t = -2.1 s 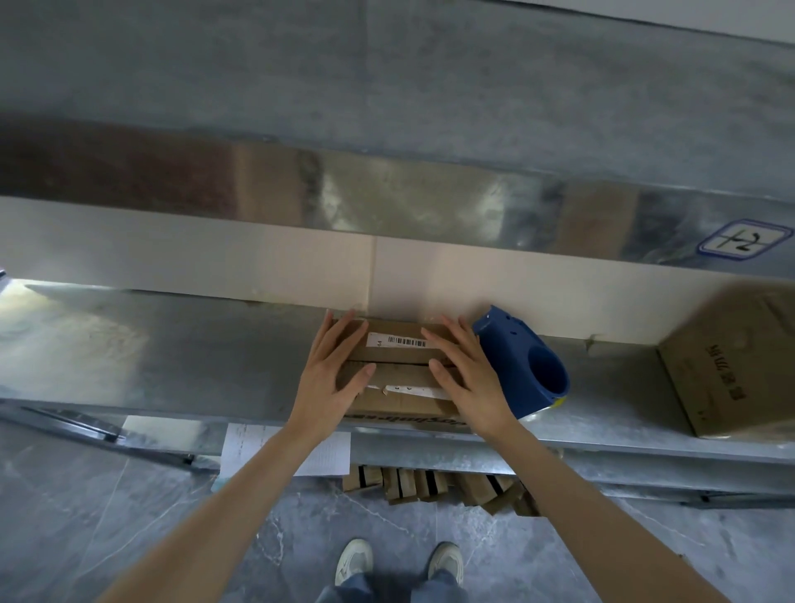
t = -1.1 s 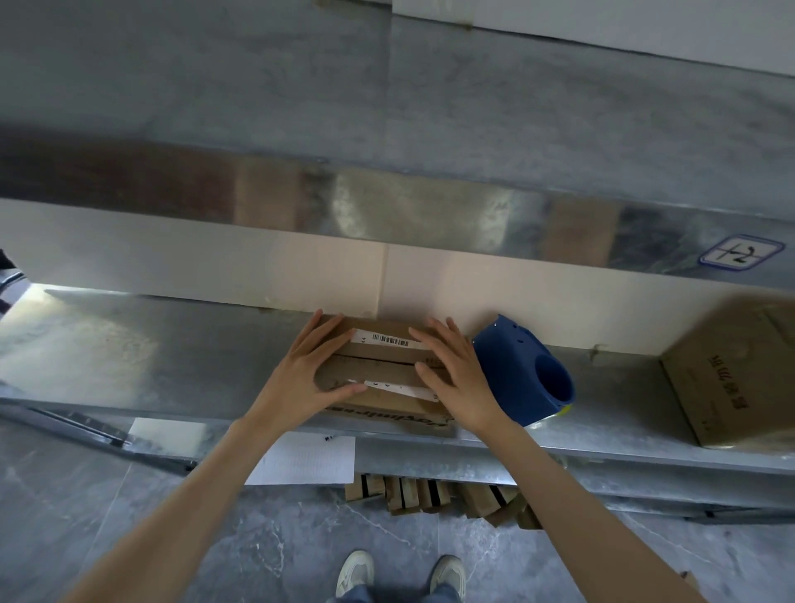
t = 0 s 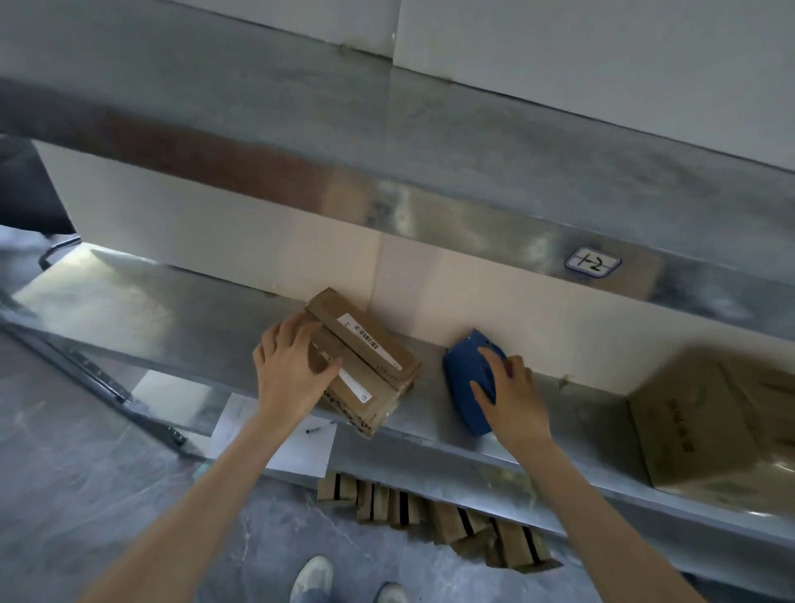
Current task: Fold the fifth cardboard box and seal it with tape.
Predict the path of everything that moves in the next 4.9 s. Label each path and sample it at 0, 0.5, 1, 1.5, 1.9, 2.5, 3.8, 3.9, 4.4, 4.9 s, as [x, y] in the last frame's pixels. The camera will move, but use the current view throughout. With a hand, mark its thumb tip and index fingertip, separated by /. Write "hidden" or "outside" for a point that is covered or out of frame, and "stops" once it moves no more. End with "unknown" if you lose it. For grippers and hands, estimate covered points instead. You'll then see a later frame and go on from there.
small cardboard box with barcode label: [355, 361] [359, 366] [365, 370] [367, 374] [362, 373] [362, 373] [362, 373] [362, 373] [362, 373] [357, 368]
blue tape dispenser: [476, 379] [490, 385] [495, 384] [491, 383] [443, 434] [428, 467] [505, 434] stops
left hand: [339, 361]/[318, 327] [359, 387]/[337, 353] [361, 404]/[340, 377] [356, 407]/[343, 379] [363, 396]/[364, 363] [353, 431]/[377, 419] [343, 426]/[347, 404] [347, 427]/[353, 403] [347, 423]/[347, 388] [347, 418]/[353, 392]
right hand: [476, 380]/[484, 347] [475, 386]/[486, 340] [478, 386]/[481, 337] [466, 372]/[463, 352] [428, 436]/[405, 399] [415, 472]/[381, 434] [489, 441]/[460, 408] stops

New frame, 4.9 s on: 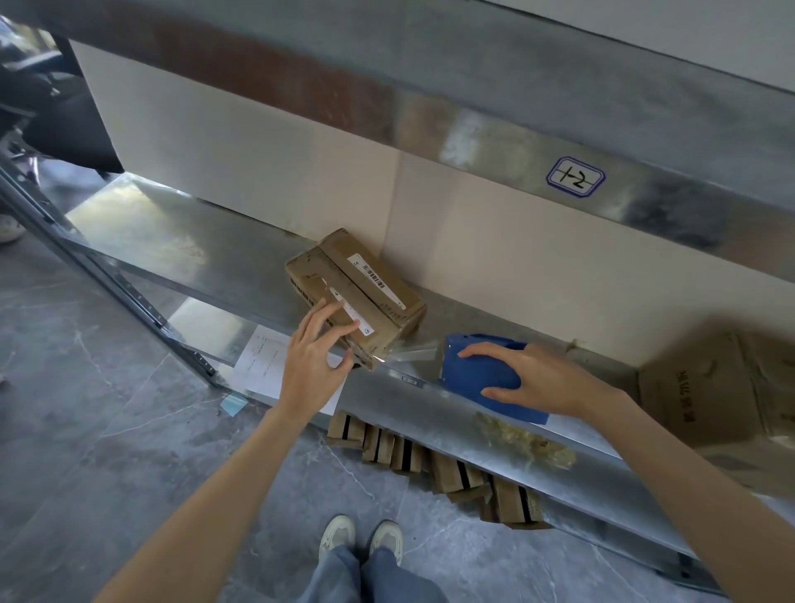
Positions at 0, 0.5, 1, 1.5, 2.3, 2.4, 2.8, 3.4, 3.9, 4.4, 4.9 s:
small cardboard box with barcode label: [355, 296] [354, 292] [354, 295] [357, 295] [342, 301] [331, 301] [327, 298] [334, 293] [334, 293] [326, 289] [324, 288]
blue tape dispenser: [493, 375] [490, 374] [490, 376] [490, 368] [459, 369] [440, 372] [433, 354] [456, 333] [462, 326] [428, 314] [432, 306]
left hand: [349, 351]/[356, 327] [355, 346]/[356, 332] [358, 355]/[357, 331] [364, 360]/[356, 331] [344, 367]/[326, 330] [323, 363]/[313, 319] [328, 362]/[317, 310] stops
right hand: [484, 384]/[461, 351] [479, 383]/[459, 348] [478, 382]/[459, 348] [476, 373]/[456, 337] [447, 376]/[420, 342] [428, 379]/[400, 344] [426, 363]/[398, 334] [455, 346]/[428, 319] [446, 332]/[425, 298] [415, 345]/[395, 307] [424, 313]/[417, 275]

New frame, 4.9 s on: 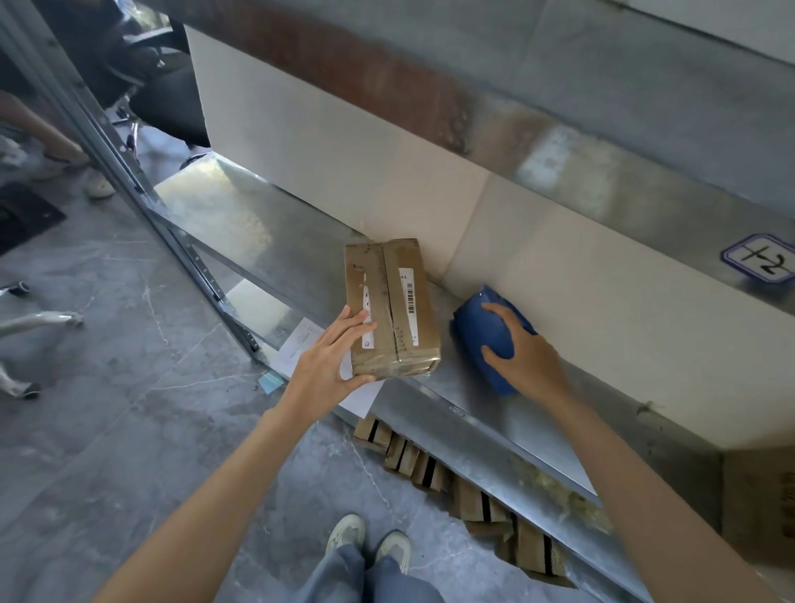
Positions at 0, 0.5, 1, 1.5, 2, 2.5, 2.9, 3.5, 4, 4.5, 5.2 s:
left hand: [376, 376]/[372, 322] [375, 375]/[372, 322] [379, 375]/[372, 323] [379, 370]/[372, 329] [378, 361]/[373, 328] [368, 352]/[372, 326] [367, 350]/[371, 325] [367, 354]/[372, 327] [367, 355]/[372, 328] [370, 356]/[373, 328] [365, 342]/[371, 327]
right hand: [484, 343]/[483, 302] [483, 343]/[491, 299] [475, 345]/[486, 297] [422, 365]/[417, 319] [413, 352]/[414, 322] [428, 344]/[415, 321] [430, 341]/[415, 320] [433, 348]/[418, 319] [446, 342]/[420, 321] [425, 338]/[418, 318] [418, 343]/[413, 323]

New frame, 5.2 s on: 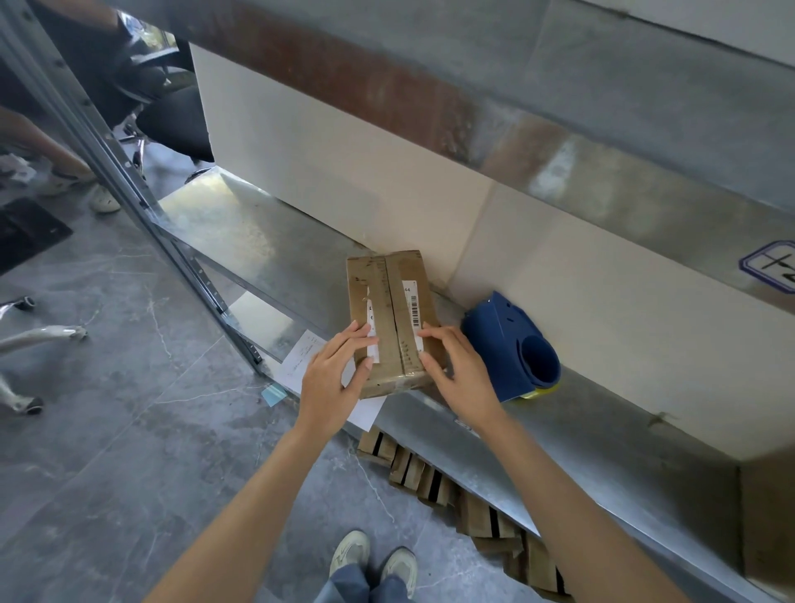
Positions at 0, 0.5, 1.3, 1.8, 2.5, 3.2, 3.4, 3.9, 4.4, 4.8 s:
small cardboard box with barcode label: [393, 323] [396, 321] [391, 324] [390, 315] [384, 307] [364, 300] [359, 301] [354, 307] [389, 325] [412, 333]
left hand: [369, 354]/[375, 339] [392, 381]/[376, 336] [379, 394]/[371, 339] [422, 378]/[401, 340] [376, 302]/[376, 271] [334, 301]/[343, 270] [330, 307]/[335, 275] [330, 324]/[318, 292] [391, 376]/[370, 340] [419, 386]/[391, 347]
right hand: [423, 354]/[417, 334] [414, 381]/[417, 331] [442, 368]/[419, 326] [443, 336]/[438, 309] [409, 316]/[436, 299] [398, 307]/[417, 281] [396, 305]/[410, 284] [384, 321]/[395, 302] [405, 356]/[411, 320] [482, 350]/[484, 323]

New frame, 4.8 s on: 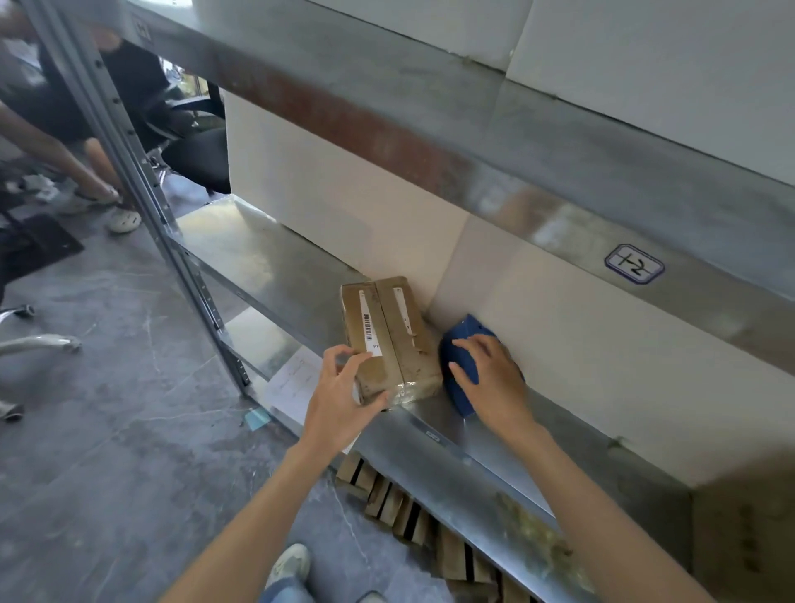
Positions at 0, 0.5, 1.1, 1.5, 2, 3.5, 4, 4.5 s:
blue tape dispenser: [478, 364] [479, 363] [480, 364] [483, 366] [483, 356] [452, 410] [465, 422] [477, 431]
left hand: [393, 391]/[371, 354] [375, 388]/[360, 355] [366, 385]/[356, 358] [365, 382]/[357, 355] [382, 403]/[378, 363] [378, 369]/[376, 355] [357, 376]/[357, 355] [345, 387]/[356, 374]
right hand: [453, 363]/[456, 340] [458, 378]/[465, 334] [462, 369]/[464, 321] [473, 375]/[463, 348] [471, 357]/[473, 333] [449, 425]/[434, 395] [466, 439]/[449, 411] [472, 444]/[454, 416]

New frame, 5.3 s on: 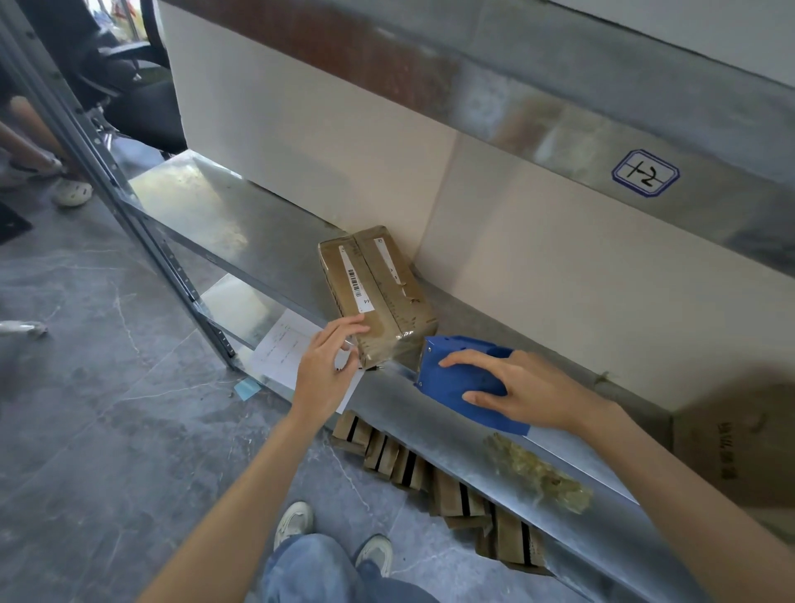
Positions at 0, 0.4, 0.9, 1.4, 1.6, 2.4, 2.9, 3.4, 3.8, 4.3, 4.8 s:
small cardboard box with barcode label: [375, 295] [376, 295] [376, 294] [376, 293] [376, 293] [361, 288] [361, 287] stops
blue tape dispenser: [472, 382] [469, 384] [467, 379] [465, 370] [467, 371] [444, 361] [476, 345] [481, 337] [481, 340] [463, 328] [454, 316]
left hand: [353, 353]/[368, 329] [350, 341]/[363, 328] [353, 346]/[365, 331] [358, 353]/[366, 331] [358, 352]/[366, 332] [353, 354]/[345, 315] stops
right hand: [467, 386]/[444, 358] [462, 394]/[441, 364] [464, 402]/[442, 356] [460, 391]/[434, 348] [459, 393]/[434, 349] [431, 375]/[404, 342] [471, 354]/[444, 329] [464, 348]/[443, 319] [469, 350]/[447, 322] [454, 372]/[433, 335] [431, 321]/[434, 287]

